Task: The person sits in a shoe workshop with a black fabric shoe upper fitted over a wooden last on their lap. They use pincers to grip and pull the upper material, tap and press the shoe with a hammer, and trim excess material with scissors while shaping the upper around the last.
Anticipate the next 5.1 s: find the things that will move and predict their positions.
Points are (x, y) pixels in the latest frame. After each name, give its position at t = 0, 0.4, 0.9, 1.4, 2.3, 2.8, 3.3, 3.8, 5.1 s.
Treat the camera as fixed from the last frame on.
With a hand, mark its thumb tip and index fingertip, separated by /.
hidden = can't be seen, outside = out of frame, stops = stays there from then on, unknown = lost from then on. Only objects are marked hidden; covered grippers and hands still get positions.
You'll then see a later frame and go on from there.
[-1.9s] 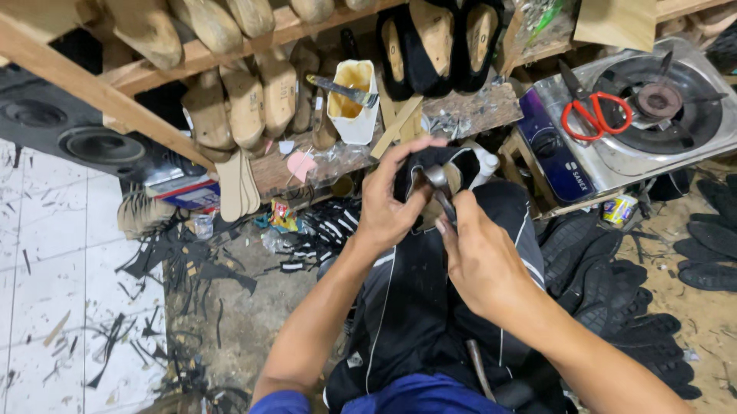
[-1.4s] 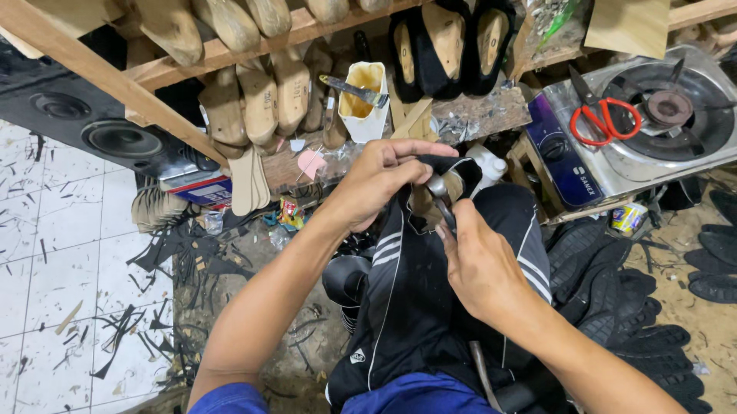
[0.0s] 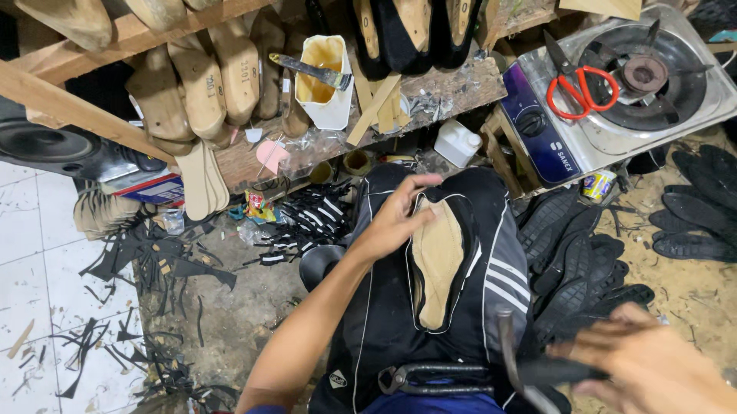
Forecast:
black shoe upper on wooden last: (439, 260) (440, 260) (438, 263) (432, 268) (435, 211) (406, 193) (440, 300) (456, 355) (450, 359)
black-handled hammer: (539, 370) (532, 244) (528, 252) (499, 366) (499, 406) stops
left hand: (439, 215)/(441, 178) (448, 223)/(453, 193) (444, 224)/(448, 194) (436, 245)/(426, 216) (436, 236)/(414, 184) (378, 177)/(392, 164) (431, 333)/(421, 252) (420, 330)/(421, 317) (408, 308)/(394, 320)
right hand: (581, 394)/(558, 346) (490, 248)/(505, 229) (473, 225)/(480, 219) (500, 367)/(496, 329) (485, 314)/(494, 251) (492, 271)/(483, 230) (500, 268)/(478, 244) (510, 319)/(512, 319) (501, 313)/(509, 315)

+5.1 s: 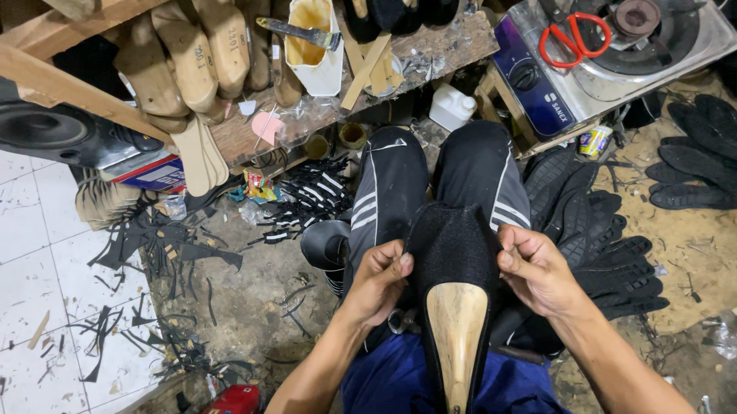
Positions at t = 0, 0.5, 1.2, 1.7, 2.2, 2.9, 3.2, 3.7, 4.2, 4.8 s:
black shoe upper on wooden last: (454, 301) (455, 303) (444, 142) (438, 148) (432, 150) (432, 146) (434, 146) (428, 148) (410, 124) (419, 166)
metal pincers: (402, 322) (402, 322) (402, 322) (428, 320) (505, 181) (494, 161) (505, 159) (490, 140) (526, 181) (424, 230)
left hand: (411, 258)/(398, 270) (419, 265)/(450, 258) (434, 187)/(416, 180) (463, 151)/(455, 138) (445, 161)/(453, 125) (469, 137)/(466, 117) (476, 142)/(473, 114) (467, 147)/(472, 107) (381, 126)/(353, 99) (380, 206)/(373, 178)
right hand: (501, 255)/(509, 258) (495, 263)/(477, 254) (442, 307)/(444, 297) (428, 336)/(431, 317) (482, 207)/(471, 190) (473, 182)/(485, 173) (488, 183)/(495, 186) (475, 157)/(477, 159) (508, 177)/(506, 181) (418, 247)/(415, 229)

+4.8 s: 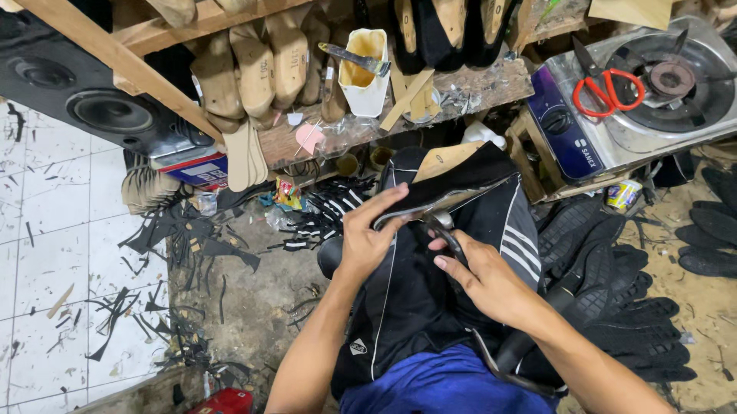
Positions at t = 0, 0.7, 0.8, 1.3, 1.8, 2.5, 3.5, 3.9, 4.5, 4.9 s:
black shoe upper on wooden last: (449, 184) (449, 177) (450, 177) (451, 177) (451, 178) (453, 204) (453, 216) (428, 173) (477, 147) (521, 145)
metal pincers: (449, 238) (429, 222) (428, 221) (443, 216) (420, 217) (416, 319) (416, 319) (416, 319) (461, 270) (595, 178)
left hand: (407, 216)/(404, 189) (402, 213)/(405, 179) (405, 208)/(410, 176) (412, 197)/(407, 171) (406, 211)/(407, 172) (387, 209)/(380, 186) (417, 168)/(434, 147) (423, 157)/(411, 131) (491, 156)/(481, 107) (546, 159)/(548, 109)
right hand: (439, 259)/(437, 243) (425, 238)/(439, 231) (423, 236)/(435, 228) (436, 228)/(451, 225) (418, 228)/(430, 224) (508, 228)/(497, 211) (516, 249)/(466, 236) (438, 281)/(436, 273) (459, 291)/(447, 267) (556, 190)/(581, 189)

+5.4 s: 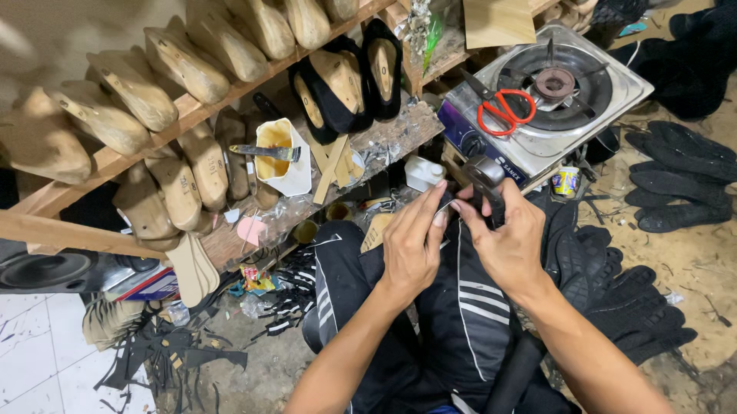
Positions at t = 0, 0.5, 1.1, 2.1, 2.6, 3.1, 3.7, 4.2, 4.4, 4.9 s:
black shoe upper on wooden last: (409, 228) (410, 230) (416, 227) (417, 232) (418, 226) (414, 231) (413, 238) (411, 238) (411, 243) (412, 249)
metal pincers: (491, 191) (485, 226) (470, 235) (481, 228) (462, 225) (447, 228) (446, 221) (446, 215) (443, 221) (447, 225)
left hand: (441, 213)/(440, 181) (436, 213)/(436, 182) (441, 231)/(438, 189) (449, 230)/(454, 190) (437, 226)/(435, 182) (432, 226)/(427, 181) (418, 213)/(419, 186) (419, 212)/(419, 189) (419, 210)/(421, 191) (425, 212)/(428, 195)
right hand: (455, 204)/(473, 192) (482, 252)/(489, 250) (459, 245)/(462, 257) (475, 247)/(479, 252) (466, 245)/(472, 235) (470, 244)/(467, 230) (465, 237)/(465, 220) (466, 236)/(467, 219) (465, 238)/(466, 230) (471, 244)/(470, 233)

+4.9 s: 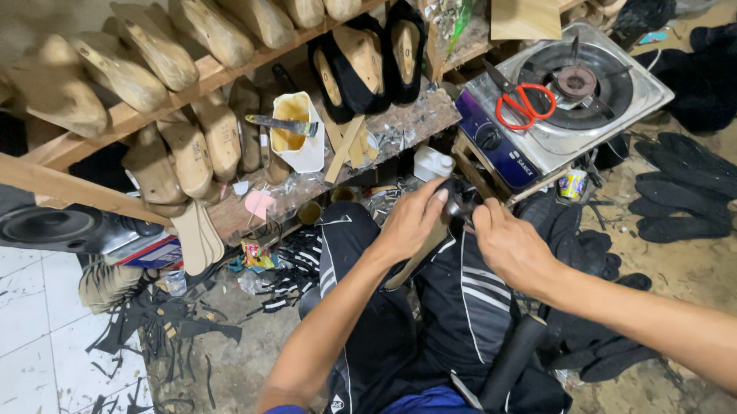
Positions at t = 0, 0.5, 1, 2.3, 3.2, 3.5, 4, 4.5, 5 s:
black shoe upper on wooden last: (426, 232) (430, 236) (427, 237) (418, 267) (421, 265) (422, 267) (423, 273) stops
metal pincers: (463, 212) (467, 220) (476, 216) (439, 389) stops
black-handled hammer: (510, 366) (510, 366) (510, 366) (510, 378) (501, 262) (516, 248) (455, 231) (471, 261) (442, 262)
left hand: (442, 196)/(447, 180) (448, 199)/(455, 185) (453, 199)/(461, 188) (407, 206)/(417, 207) (427, 227)/(426, 208) (427, 227)/(428, 212) (429, 226)/(428, 204) (375, 196)/(436, 198) (379, 195)/(435, 200)
right hand: (485, 232)/(486, 221) (472, 238)/(487, 225) (473, 233)/(480, 224) (526, 381)/(514, 372) (450, 255)/(453, 229) (461, 248)/(463, 240) (443, 246)/(447, 231) (451, 276)/(448, 256) (452, 287)/(458, 261)

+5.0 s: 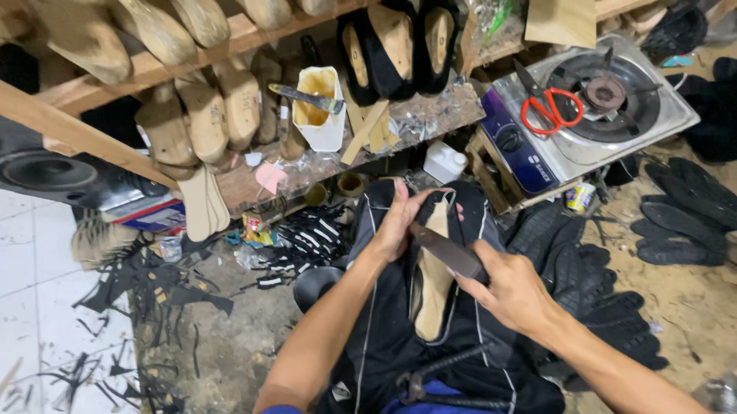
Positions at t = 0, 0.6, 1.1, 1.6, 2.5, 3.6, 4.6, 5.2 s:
black shoe upper on wooden last: (434, 269) (434, 271) (434, 261) (480, 259) (408, 255) (432, 180) (431, 194) (455, 225)
metal pincers: (444, 382) (444, 382) (444, 382) (444, 382) (444, 382) (464, 284) (489, 162) (491, 212)
black-handled hammer: (456, 255) (461, 238) (495, 390) (586, 409) stops
left hand: (400, 181)/(455, 193) (398, 183)/(448, 193) (431, 235)/(429, 220) (414, 215)/(432, 182) (366, 200)/(382, 170) (425, 160)/(397, 120) (409, 168)/(428, 147) (449, 206)/(467, 172)
right hand: (463, 282)/(472, 256) (457, 247)/(462, 223) (520, 371)/(523, 359) (508, 338)/(464, 294) (472, 280)/(427, 295) (475, 276)/(448, 270) (458, 176)/(481, 175) (517, 264)/(509, 237)

